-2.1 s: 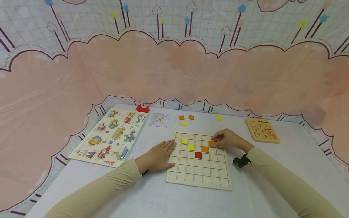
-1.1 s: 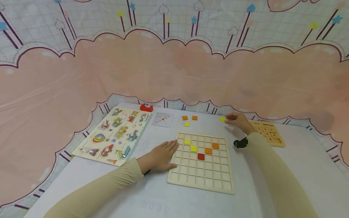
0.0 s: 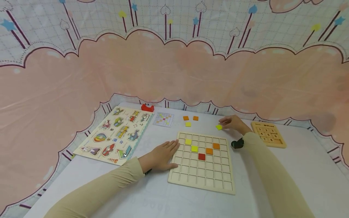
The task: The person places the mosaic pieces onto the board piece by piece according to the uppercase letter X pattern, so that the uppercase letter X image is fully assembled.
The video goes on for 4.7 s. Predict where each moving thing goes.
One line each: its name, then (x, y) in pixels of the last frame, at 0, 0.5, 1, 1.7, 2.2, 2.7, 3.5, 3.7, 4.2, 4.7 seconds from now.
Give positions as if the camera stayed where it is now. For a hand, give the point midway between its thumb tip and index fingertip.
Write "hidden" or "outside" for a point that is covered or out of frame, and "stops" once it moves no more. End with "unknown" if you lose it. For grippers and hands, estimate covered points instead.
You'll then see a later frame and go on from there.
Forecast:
yellow square mosaic tile: (219, 127) (219, 128) (220, 130) (216, 148) (212, 160) (211, 165) stops
right hand: (216, 125) (216, 128) (216, 131) (212, 149) (208, 162) (207, 166) (207, 165) (207, 163) (198, 131) (186, 125)

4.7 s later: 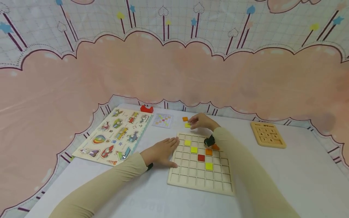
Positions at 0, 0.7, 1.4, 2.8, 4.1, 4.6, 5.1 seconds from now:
yellow square mosaic tile: (188, 126) (192, 129) (192, 130) (212, 157) (218, 175) stops
right hand: (185, 126) (189, 129) (189, 130) (209, 159) (214, 176) (215, 175) (210, 147)

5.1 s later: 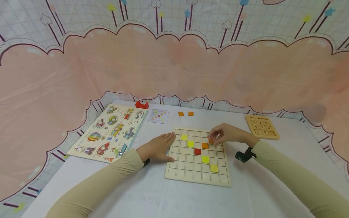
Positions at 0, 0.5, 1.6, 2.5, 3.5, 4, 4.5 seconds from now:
orange square mosaic tile: (191, 114) (191, 114) (193, 123) (195, 123) (193, 150) (190, 157) (190, 158)
right hand: (206, 142) (193, 117) (190, 121) (192, 124) (190, 152) (187, 159) (187, 159)

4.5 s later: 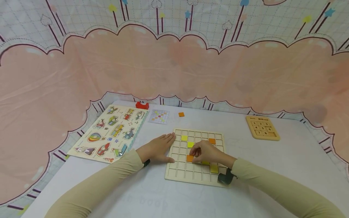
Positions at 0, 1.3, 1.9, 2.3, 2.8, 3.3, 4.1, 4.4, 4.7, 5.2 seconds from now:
orange square mosaic tile: (182, 114) (181, 114) (182, 119) (185, 122) (185, 122) (186, 122) (190, 140) (188, 150) (185, 160) (182, 164)
right hand: (187, 159) (179, 114) (180, 118) (182, 120) (182, 122) (183, 122) (187, 141) (185, 151) (181, 161) (179, 166)

